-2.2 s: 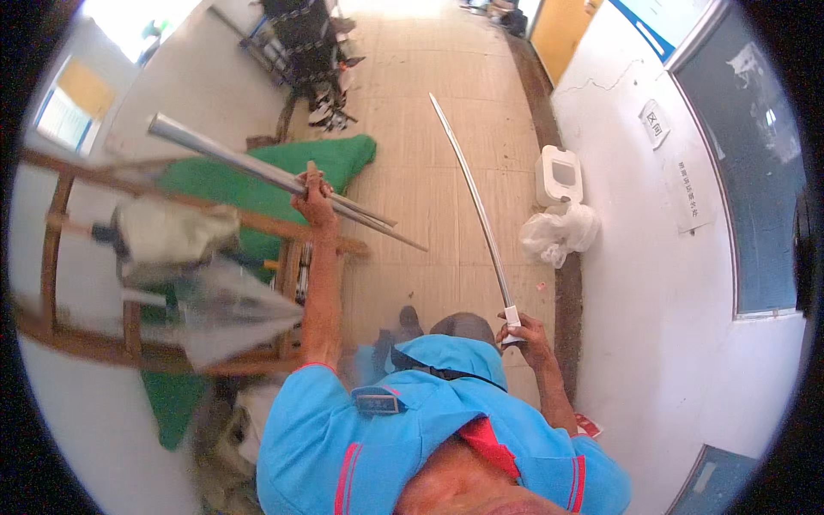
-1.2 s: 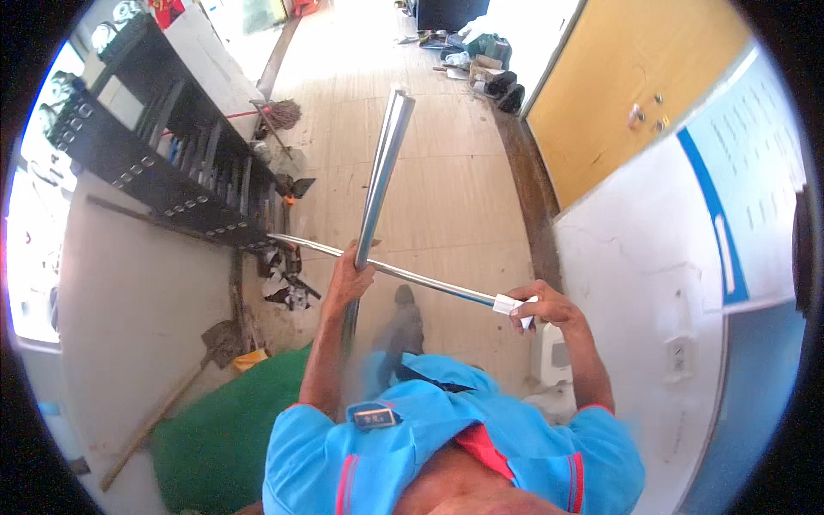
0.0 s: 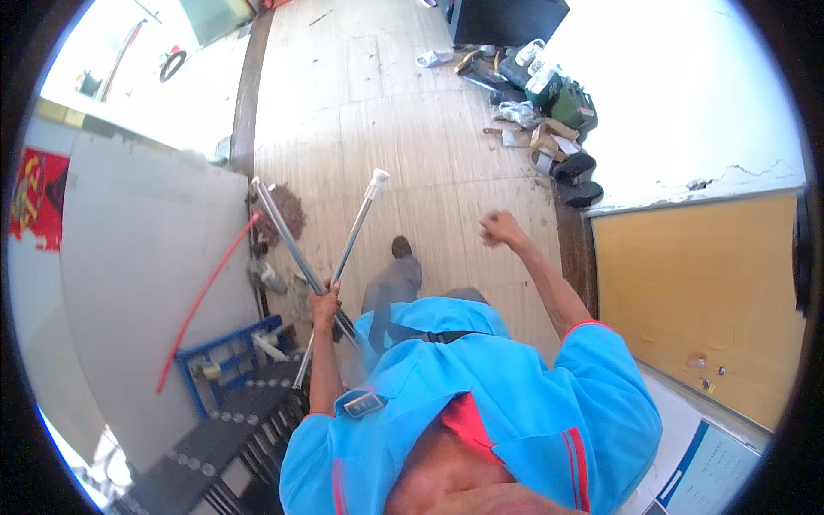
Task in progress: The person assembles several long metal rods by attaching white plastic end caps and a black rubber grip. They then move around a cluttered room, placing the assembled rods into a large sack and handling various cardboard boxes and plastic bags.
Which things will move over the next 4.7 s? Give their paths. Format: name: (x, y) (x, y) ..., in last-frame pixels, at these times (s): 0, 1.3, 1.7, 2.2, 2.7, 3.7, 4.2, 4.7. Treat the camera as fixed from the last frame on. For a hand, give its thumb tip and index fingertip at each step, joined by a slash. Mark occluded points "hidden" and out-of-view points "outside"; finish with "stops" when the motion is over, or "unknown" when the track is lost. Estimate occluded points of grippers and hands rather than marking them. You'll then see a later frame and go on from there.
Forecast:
metal rod with white plastic end fitting: (337, 273) (327, 70) (343, 83) (356, 96) (362, 103) (367, 97) stops
long plain metal rod: (319, 288) (320, 91) (336, 100) (349, 107) (354, 114) (362, 104) stops
shorter plain metal rod: (309, 273) (317, 78) (335, 89) (347, 95) (355, 103) (359, 95) (364, 96) (366, 97)
small black tool: hidden hidden hidden hidden (462, 66) (377, 85) (373, 84) (366, 89)
left hand: (337, 290)/(334, 288) (327, 82)/(323, 86) (343, 92)/(340, 97) (358, 102)/(354, 108) (362, 111)/(359, 118) (370, 101)/(366, 108) stops
right hand: (481, 220)/(482, 229) (455, 53)/(457, 59) (456, 61)/(455, 66) (460, 59)/(460, 63) (464, 60)/(462, 63) (376, 87)/(381, 86) (371, 85)/(375, 84) (365, 89)/(369, 88)

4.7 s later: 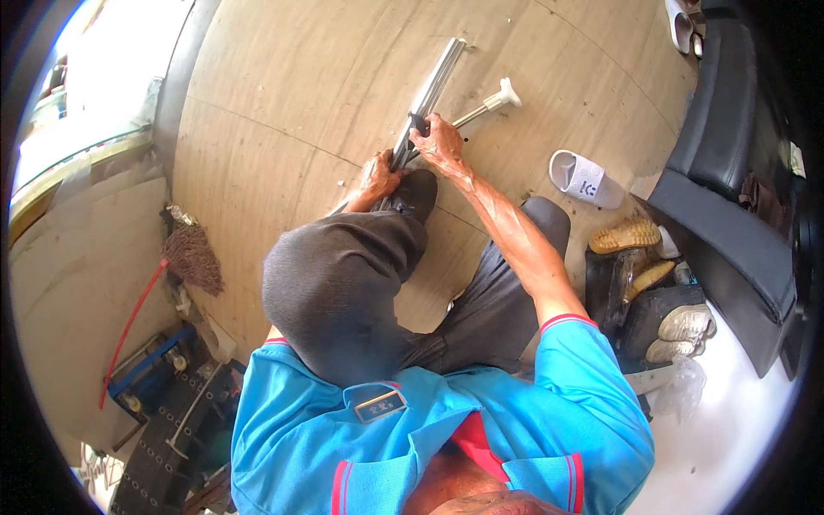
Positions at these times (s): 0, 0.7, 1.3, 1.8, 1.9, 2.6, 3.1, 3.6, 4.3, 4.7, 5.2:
metal rod with white plastic end fitting: (415, 151) (398, 169) stops
long plain metal rod: (397, 154) (385, 152) (399, 175) (393, 185) (389, 189) (356, 189) (360, 190) (332, 173) (218, 235) stops
shorter plain metal rod: (407, 139) (406, 156) (404, 159) (404, 159) (404, 159) (404, 159) (404, 159) (404, 159) (400, 159) (398, 160) (388, 161)
small black tool: (418, 125) (416, 116) (407, 126) (407, 116) (406, 116) (393, 132) (387, 133) (431, 113) (423, 117) (417, 122) (411, 115)
left hand: (407, 171)/(396, 157) (399, 155)/(388, 154) (396, 174)/(383, 172) (387, 199)/(379, 201) (384, 203)/(379, 205) (394, 162)/(385, 157) (375, 192)/(369, 192) (338, 178)/(330, 172) (401, 179)/(396, 163) (393, 175)/(391, 163) (399, 167)/(389, 154)
right hand: (411, 130)/(427, 123) (406, 122)/(424, 118) (400, 133)/(416, 127) (402, 123)/(418, 114) (401, 122)/(418, 114) (384, 138)/(402, 131) (379, 141)/(396, 133) (424, 119)/(441, 114) (418, 121)/(436, 120) (411, 126)/(426, 123) (407, 120)/(422, 116)

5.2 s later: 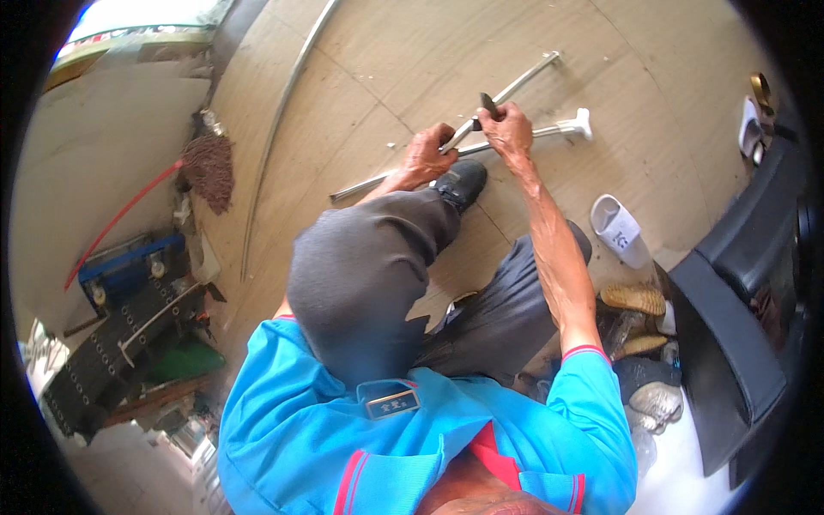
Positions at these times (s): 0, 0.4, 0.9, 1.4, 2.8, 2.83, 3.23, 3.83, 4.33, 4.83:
metal rod with white plastic end fitting: (463, 151) (463, 151) (463, 151) (463, 151) (463, 151) (463, 151) (463, 151) (473, 145) (475, 150) (488, 151)
shorter plain metal rod: (451, 142) (455, 123) (453, 116) (458, 115) (466, 75) (470, 76) (443, 88) (425, 123) stops
small black tool: (487, 108) (481, 112) (464, 117) (463, 118) (477, 112) (474, 114) (476, 122) (509, 137) (501, 132) (572, 129)
left hand: (457, 151)/(451, 136) (455, 125)/(459, 130) (440, 82)/(467, 102) (448, 55)/(483, 85) (473, 67)/(472, 61) (475, 71)/(473, 65) (443, 98)/(438, 86) (431, 154)/(433, 139) (451, 148)/(448, 150) (446, 158)/(430, 153)
right hand: (481, 111)/(495, 113) (483, 108)/(486, 114) (470, 111)/(470, 113) (466, 114)/(469, 116) (471, 108)/(473, 113) (469, 112)/(473, 116) (473, 124)/(480, 126) (501, 137)/(510, 147) (500, 127)/(503, 139) (570, 123)/(567, 133)

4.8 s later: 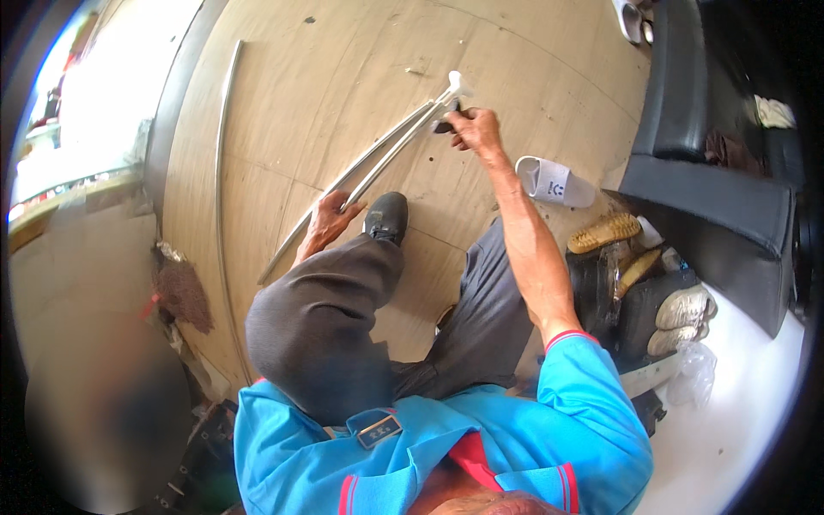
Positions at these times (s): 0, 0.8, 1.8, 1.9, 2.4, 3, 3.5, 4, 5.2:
metal rod with white plastic end fitting: (371, 180) (401, 205) (305, 192) (284, 185) (298, 191) (301, 203) (313, 207) (312, 205) (306, 212)
left hand: (359, 205)/(347, 208) (382, 226)/(373, 231) (291, 179)/(283, 174) (267, 170)/(239, 159) (235, 167)/(259, 154) (233, 193)/(257, 184) (248, 202)/(267, 193) (258, 199)/(267, 202) (251, 193)/(269, 190)
right hand: (444, 116)/(448, 126) (617, 203)/(612, 200) (464, 209)/(456, 207) (445, 221)/(436, 217) (429, 198)/(416, 209) (424, 193)/(418, 203) (431, 226)/(421, 191) (434, 210)/(414, 200) (404, 241)/(413, 216)

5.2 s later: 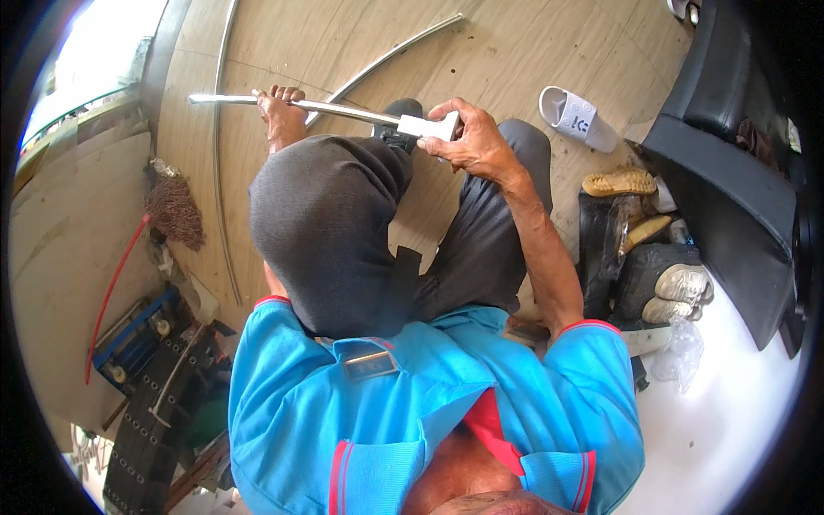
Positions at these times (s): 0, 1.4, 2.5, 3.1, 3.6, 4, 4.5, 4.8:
metal rod with white plastic end fitting: (315, 106) (448, 37) (435, 221) (412, 192) (412, 189) (364, 183) (314, 159) (249, 147)
left hand: (256, 90)/(276, 86) (460, 46)/(444, 44) (417, 227)/(424, 195) (435, 218)/(431, 218) (425, 199)/(411, 216) (399, 167)/(384, 192) (357, 152)/(335, 180) (268, 166)/(254, 175)

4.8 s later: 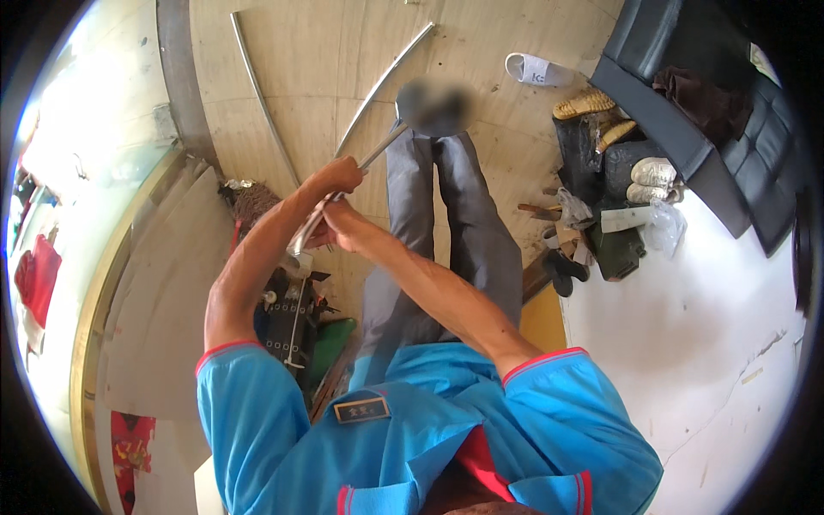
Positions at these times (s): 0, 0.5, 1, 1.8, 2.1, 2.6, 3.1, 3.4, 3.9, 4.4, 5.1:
metal rod with white plastic end fitting: (355, 171) (332, 148) (391, 187) (366, 261) (365, 263) (396, 310) (371, 385) (342, 377) (354, 400) (353, 379) (375, 391)
left hand: (361, 171)/(351, 175) (324, 157)/(312, 161) (307, 241)/(296, 242) (376, 217)/(367, 215) (361, 224)/(351, 228) (382, 286)/(366, 285) (526, 358)/(554, 314) (520, 364)/(556, 340) (543, 390)/(546, 338) (537, 359)/(515, 315) (539, 371)/(530, 326)
right hand: (316, 195)/(308, 210) (417, 128)/(405, 138) (506, 102)/(493, 102) (370, 342)/(393, 322) (424, 339)/(455, 285) (557, 344)/(558, 291) (550, 369)/(546, 326) (581, 351)/(582, 339) (625, 330)/(589, 328) (567, 304)/(563, 325) (572, 327)/(571, 320)

